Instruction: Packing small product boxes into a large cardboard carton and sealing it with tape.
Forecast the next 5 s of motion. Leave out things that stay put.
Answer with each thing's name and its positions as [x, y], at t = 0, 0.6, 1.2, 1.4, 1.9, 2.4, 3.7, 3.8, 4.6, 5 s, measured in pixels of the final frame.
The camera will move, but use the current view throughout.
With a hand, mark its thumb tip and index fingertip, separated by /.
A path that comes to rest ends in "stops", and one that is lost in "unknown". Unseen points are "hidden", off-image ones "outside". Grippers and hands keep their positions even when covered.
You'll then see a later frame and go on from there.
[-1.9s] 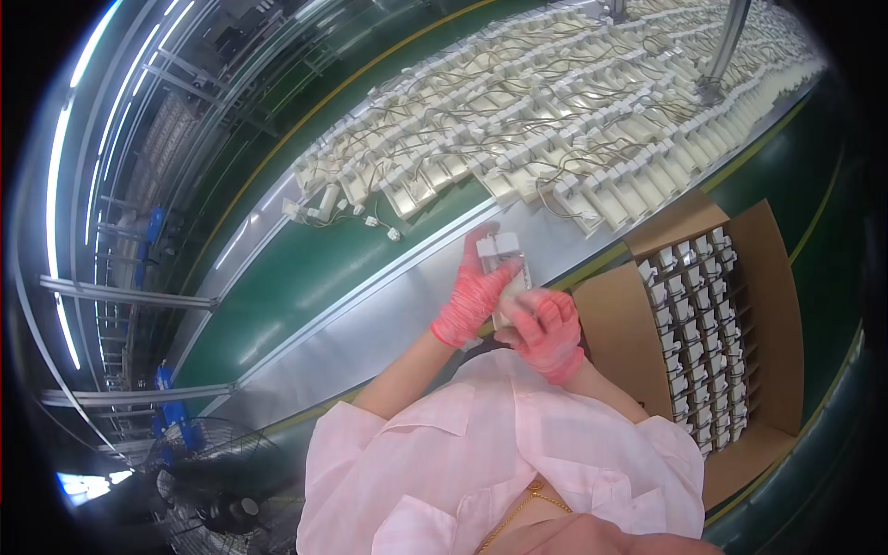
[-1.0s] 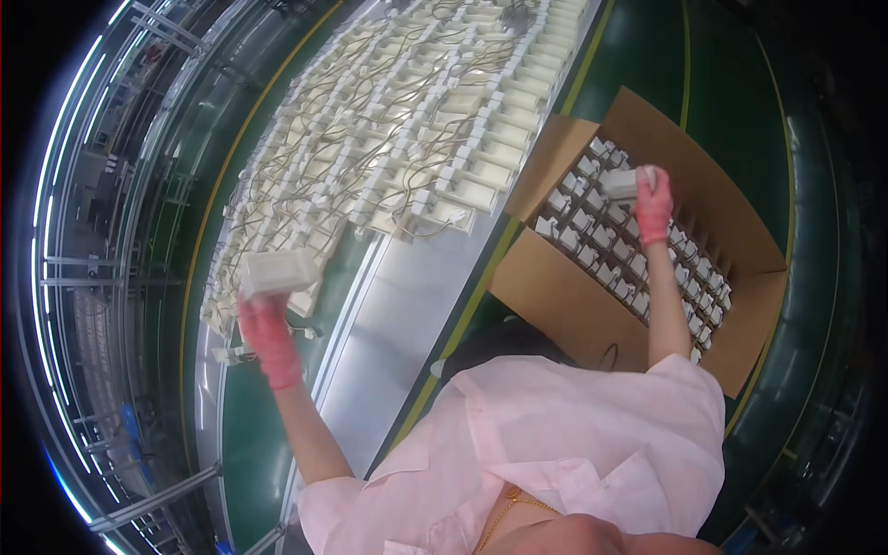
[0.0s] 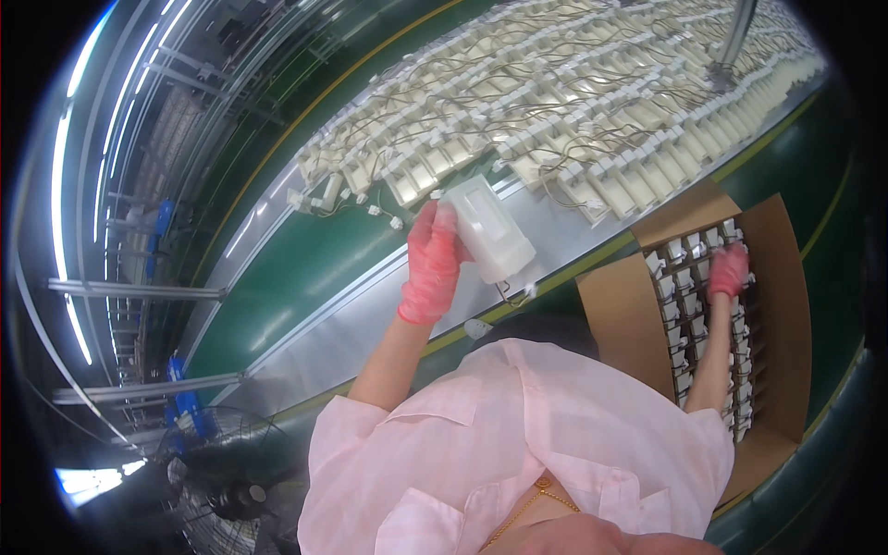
white plastic housing with cable: [487, 230] [506, 339] [496, 261] [517, 271] [676, 261] [750, 264] hidden hidden hidden hidden
white plastic housing with cable: hidden hidden hidden hidden [523, 167] [443, 161] [501, 307] [501, 320] [485, 257] [624, 248]
left hand: [447, 210]/[465, 198] [514, 314]/[529, 297] [501, 271]/[477, 233] [529, 267]/[512, 229] [511, 182]/[521, 161] [410, 159]/[418, 144] [475, 267]/[502, 257] [493, 293]/[517, 285] [496, 251]/[479, 212] [566, 233]/[571, 218]
right hand: [719, 252]/[729, 245] [529, 286]/[525, 261] [502, 317]/[509, 299] [511, 326]/[515, 309] [702, 265]/[686, 255] [751, 260]/[765, 262] [523, 276]/[523, 247] [525, 278]/[520, 251] [492, 302]/[489, 285] [653, 265]/[650, 253]

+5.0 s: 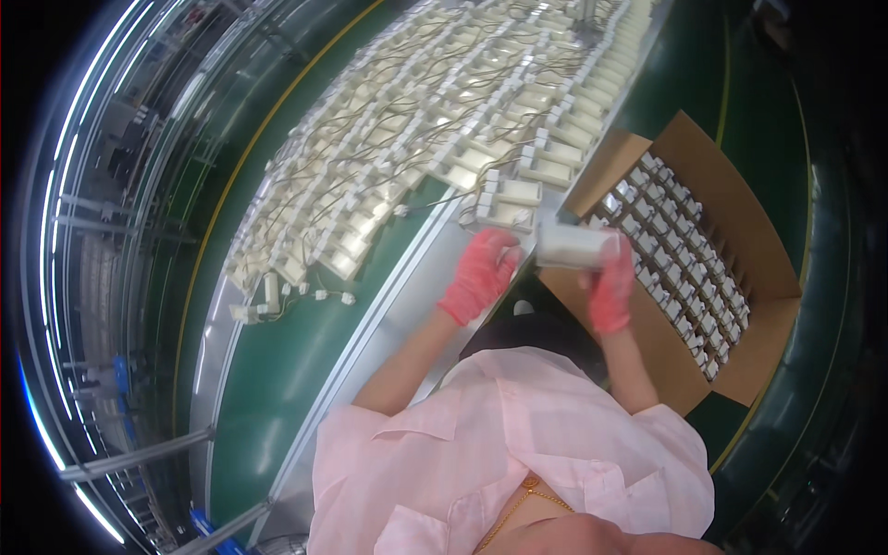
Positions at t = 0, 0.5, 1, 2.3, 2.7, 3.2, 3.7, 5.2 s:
white plastic housing with cable: [577, 247] [642, 222] [710, 208] hidden hidden hidden hidden hidden
white plastic housing with cable: [506, 215] [456, 232] [446, 253] [429, 215] [469, 231] [502, 312] [481, 241] [725, 226]
white plastic housing with cable: [515, 190] [515, 190] [515, 190] [515, 190] [515, 190] [515, 190] hidden [361, 192]
left hand: [516, 258]/[514, 241] [447, 237]/[456, 227] [445, 271]/[448, 257] [382, 205]/[402, 190] [423, 211]/[435, 205] [520, 293]/[521, 275] [487, 247]/[447, 215] [340, 213]/[348, 200]
right hand: [610, 249]/[602, 240] [675, 217]/[665, 218] [703, 206]/[713, 199] [533, 242]/[533, 218] [524, 290]/[485, 269] [520, 260]/[507, 246] [500, 288]/[503, 267] [717, 222]/[733, 219]

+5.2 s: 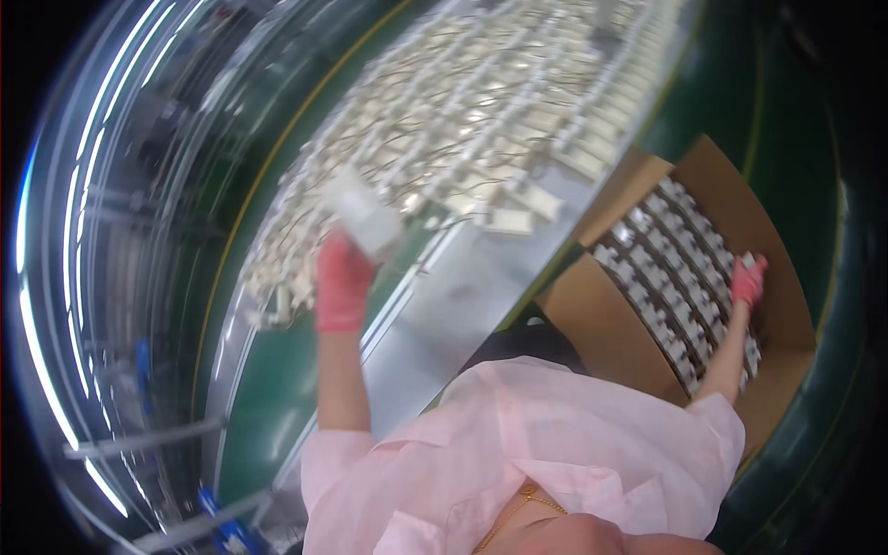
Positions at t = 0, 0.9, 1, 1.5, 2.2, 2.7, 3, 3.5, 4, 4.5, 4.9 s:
white plastic housing with cable: [362, 212] [436, 252] [445, 256] [445, 364] [434, 282] [484, 286] [601, 243] [717, 249] [759, 303] hidden hidden
white plastic housing with cable: [506, 221] [506, 221] [506, 221] [506, 221] [506, 221] [506, 221] [506, 221] [462, 248] [476, 244] [502, 245] [518, 275]
left hand: [341, 231]/[350, 219] [412, 253]/[428, 236] [419, 260]/[434, 240] [450, 346]/[460, 317] [450, 277]/[407, 247] [499, 270]/[483, 250] [530, 234]/[525, 219] [452, 253]/[446, 240] [445, 242]/[458, 223] [474, 237]/[487, 229] [476, 252]/[503, 240]
right hand: [742, 259]/[760, 257] [650, 238]/[654, 220] [558, 271]/[554, 233] [465, 302]/[444, 282] [474, 324]/[474, 313] [498, 332]/[496, 324] [617, 250]/[619, 237] [728, 256]/[734, 254] [757, 295]/[774, 298] [613, 264]/[614, 239] [522, 303]/[519, 281]

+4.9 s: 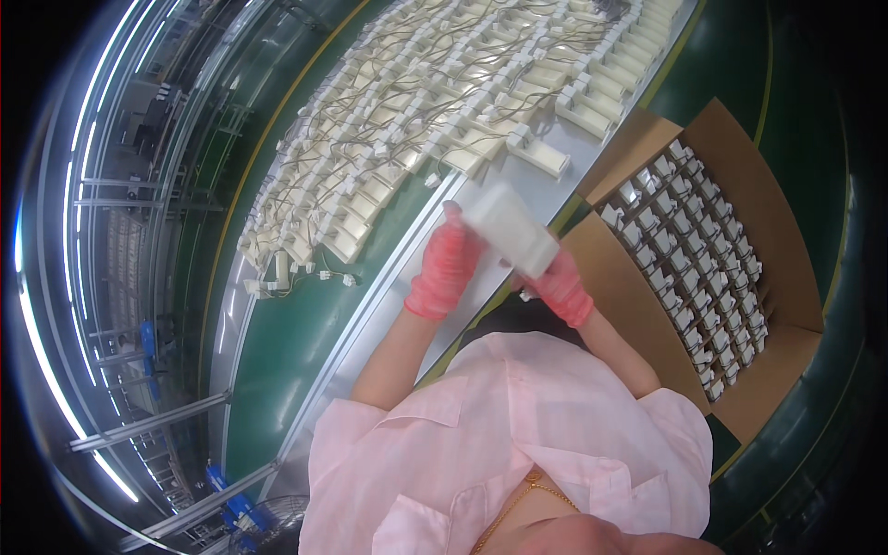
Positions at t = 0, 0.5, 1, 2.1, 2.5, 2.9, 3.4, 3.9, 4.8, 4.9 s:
white plastic housing with cable: [509, 230] [487, 252] [499, 236] [738, 238] [776, 282] [754, 287] hidden hidden hidden hidden
white plastic housing with cable: [458, 158] [458, 158] [458, 158] [400, 153] [432, 179] [461, 188] [495, 217] [498, 269] [534, 233] [568, 222]
left hand: [467, 212]/[496, 200] [504, 250]/[482, 212] [500, 248]/[474, 208] [390, 159]/[387, 149] [396, 171]/[415, 157] [426, 167]/[453, 163] [449, 196]/[472, 185] [507, 260]/[503, 223] [542, 216]/[530, 199] [563, 196]/[558, 190]
right hand: [519, 265]/[515, 242] [510, 278]/[498, 258] [497, 286]/[507, 259] [745, 246]/[754, 245] [770, 267]/[783, 269] [756, 274]/[769, 281] [498, 270]/[498, 218] [528, 247]/[521, 226] [539, 265]/[549, 246] [565, 257]/[582, 235]

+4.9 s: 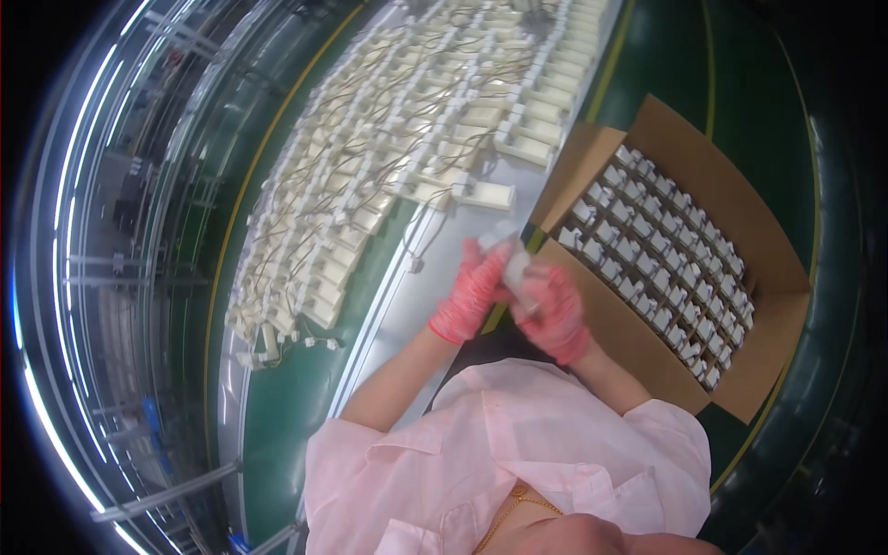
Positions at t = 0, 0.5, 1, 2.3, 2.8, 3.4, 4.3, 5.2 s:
white plastic housing with cable: [513, 266] [666, 234] [749, 257] hidden hidden hidden hidden hidden
white plastic housing with cable: [484, 194] [453, 212] [378, 226] [461, 340] [435, 287] [449, 298] [640, 223] [773, 274]
left hand: [501, 244]/[500, 235] [444, 224]/[452, 216] [360, 237]/[358, 216] [428, 309]/[458, 296] [439, 286]/[400, 259] [454, 286]/[438, 261] [456, 294]/[445, 280] [449, 291]/[438, 278]
right hand: [516, 301]/[526, 279] [694, 249]/[682, 241] [744, 250]/[755, 246] [473, 302]/[464, 272] [456, 336]/[446, 318] [464, 339]/[454, 330] [666, 241]/[646, 224] [780, 278]/[785, 278]

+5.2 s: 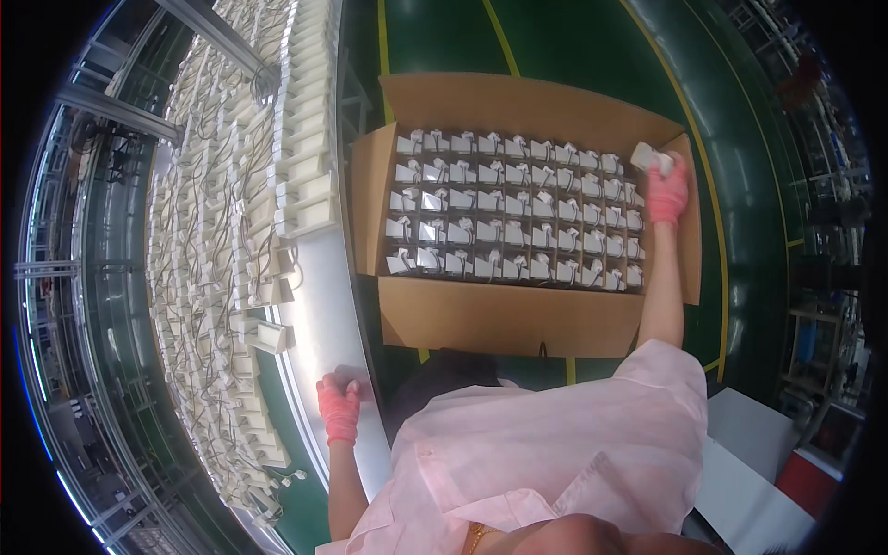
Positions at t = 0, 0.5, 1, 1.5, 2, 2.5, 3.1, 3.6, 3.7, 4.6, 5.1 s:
white plastic housing with cable: [652, 161] [622, 180] [632, 184] hidden hidden hidden hidden hidden hidden hidden hidden
large open cardboard carton: [520, 215] [520, 215] [520, 215] [530, 218] [524, 195] [524, 203] [533, 201] [542, 194] [552, 195] [555, 173] [539, 172]
left hand: [353, 385]/[339, 379] [364, 403]/[352, 399] [394, 382]/[380, 377] [441, 303]/[419, 256] [429, 289]/[404, 239] [438, 293]/[413, 242] [442, 286]/[424, 241] [454, 251]/[450, 210] [452, 253]/[451, 211] [440, 220]/[452, 176] [434, 222]/[431, 182]
right hand: [662, 162]/[668, 156] [612, 172]/[626, 166] [623, 192]/[626, 183] [578, 314]/[595, 291] [574, 303]/[592, 280] [570, 298]/[590, 274] [579, 298]/[598, 266] [595, 310]/[611, 273] [600, 309]/[613, 276] [603, 313]/[615, 272] [594, 316]/[604, 274]

